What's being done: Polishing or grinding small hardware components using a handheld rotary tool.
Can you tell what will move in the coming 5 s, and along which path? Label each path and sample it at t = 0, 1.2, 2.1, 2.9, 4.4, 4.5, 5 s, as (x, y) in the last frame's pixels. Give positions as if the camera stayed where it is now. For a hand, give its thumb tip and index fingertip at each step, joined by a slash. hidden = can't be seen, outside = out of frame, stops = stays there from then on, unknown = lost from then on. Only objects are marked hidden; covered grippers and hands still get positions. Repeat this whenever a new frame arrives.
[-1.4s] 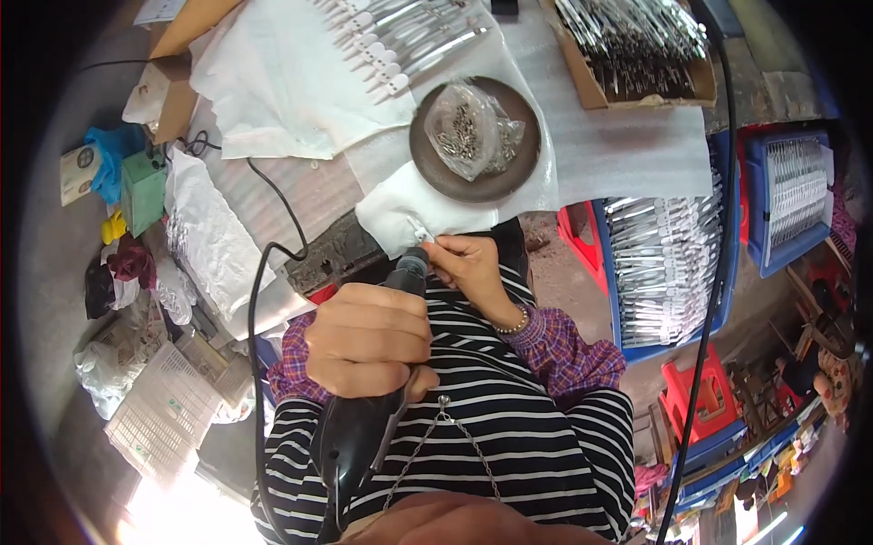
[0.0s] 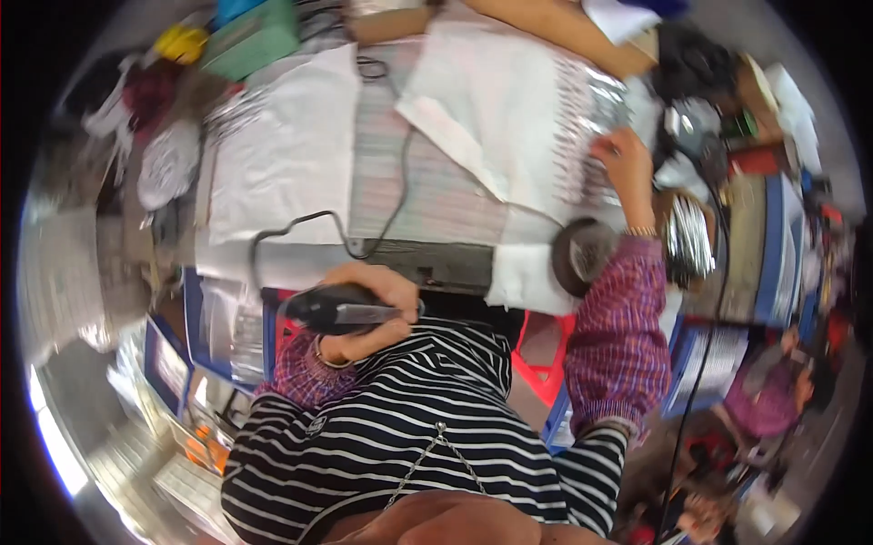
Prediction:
black corded rotary tool: (341, 309) (312, 289) (449, 291) (498, 276) (552, 335) (538, 342) (538, 383)
metal compass with white head: hidden (243, 114) (507, 316) (505, 300) (503, 303) (498, 304) (512, 308)
left hand: (410, 328)/(390, 297) (345, 308)/(335, 290) (478, 332)/(483, 300) (489, 312)/(510, 281) (543, 382)/(566, 312) (539, 385)/(564, 318) (546, 405)/(565, 373)
right hand: (598, 148)/(602, 143) (248, 116)/(251, 102) (505, 321)/(496, 307) (505, 305)/(492, 310) (508, 310)/(494, 315) (507, 311)/(494, 321) (508, 314)/(497, 328)

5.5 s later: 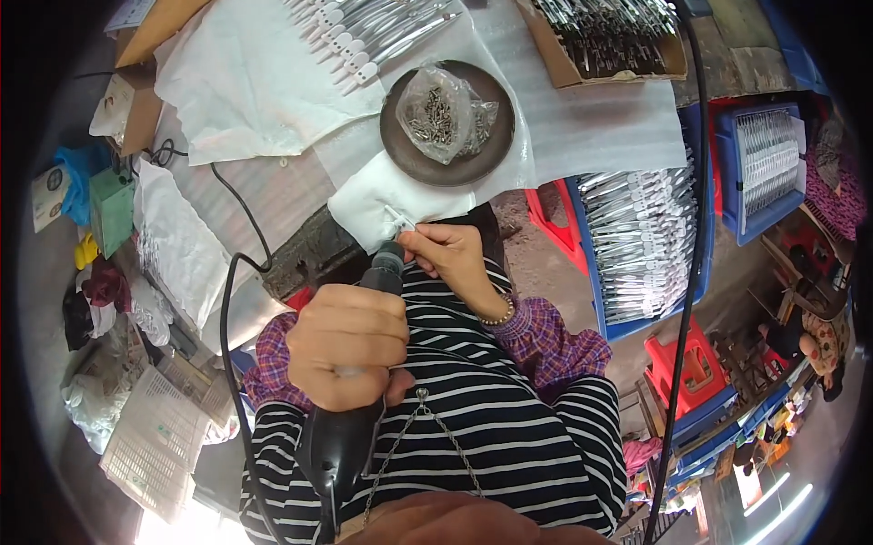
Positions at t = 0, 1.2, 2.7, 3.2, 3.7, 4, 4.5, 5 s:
black corded rotary tool: (348, 395) (331, 397) (214, 405) (218, 382) (220, 381) (222, 381) (250, 384) (261, 374)
metal compass with white head: (408, 226) (404, 224) (383, 236) (369, 11) hidden hidden hidden hidden
left hand: (418, 367)/(376, 370) (411, 374)/(367, 369) (261, 426)/(215, 393) (250, 379)/(222, 355) (243, 308)/(250, 298) (257, 376)/(231, 355) (275, 391)/(256, 372) (274, 381)/(265, 368)
right hand: (403, 237)/(405, 256) (403, 234)/(402, 253) (391, 251)/(385, 250) (367, 5)/(359, 2) (170, 470)/(153, 451) (185, 544)/(173, 527) (212, 488)/(206, 484) (165, 244)/(158, 243)

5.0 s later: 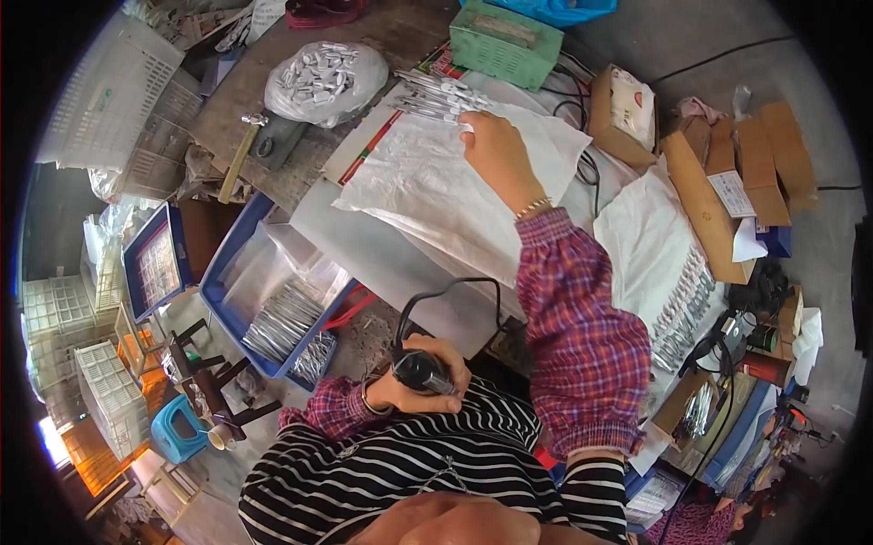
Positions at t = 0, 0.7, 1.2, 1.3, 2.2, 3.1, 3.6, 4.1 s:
black corded rotary tool: (423, 372) (428, 361) (539, 377) (567, 385) (589, 400) (617, 485) (615, 491) (614, 492)
metal compass with white head: (450, 121) (528, 208) (567, 408) (558, 408) stops
left hand: (461, 405)/(455, 384) (466, 397)/(462, 372) (542, 415)/(553, 391) (565, 418)/(575, 397) (576, 432)/(590, 409) (602, 493)/(617, 483) stops
right hand: (463, 137)/(462, 124) (543, 213)/(546, 193) (565, 411)/(563, 394) (555, 411)/(552, 397) (561, 411)/(548, 417) stops

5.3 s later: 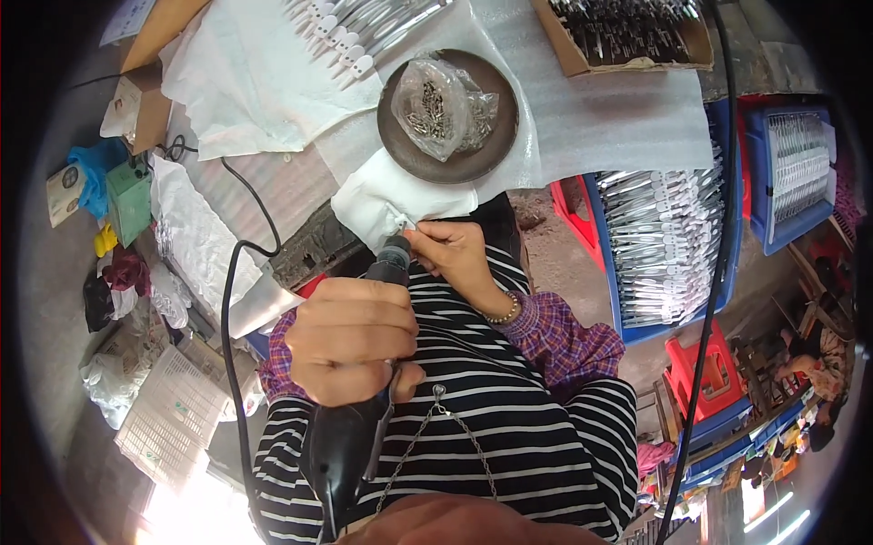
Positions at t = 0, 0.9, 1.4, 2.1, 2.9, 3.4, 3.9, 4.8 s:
black corded rotary tool: (355, 395) (227, 381) (225, 369) (254, 372) (253, 363) (255, 354) (305, 306) (265, 404)
metal compass with white head: (406, 223) (356, 39) outside hidden hidden hidden hidden hidden
metal compass with white head: hidden hidden hidden hidden (152, 250) (244, 220) (433, 254) (430, 263)
left hand: (428, 362)/(387, 365) (260, 376)/(230, 357) (259, 363)/(233, 340) (268, 367)/(246, 365) (262, 363)/(247, 354) (276, 359)/(256, 347) (361, 327)/(342, 296) (364, 412)/(313, 364)
right hand: (406, 233)/(406, 253) (352, 48)/(344, 34) (348, 4)/outside (160, 229)/(152, 230) (153, 241)/(149, 239) (217, 197)/(219, 184) (425, 260)/(420, 258) (429, 278)/(428, 295)

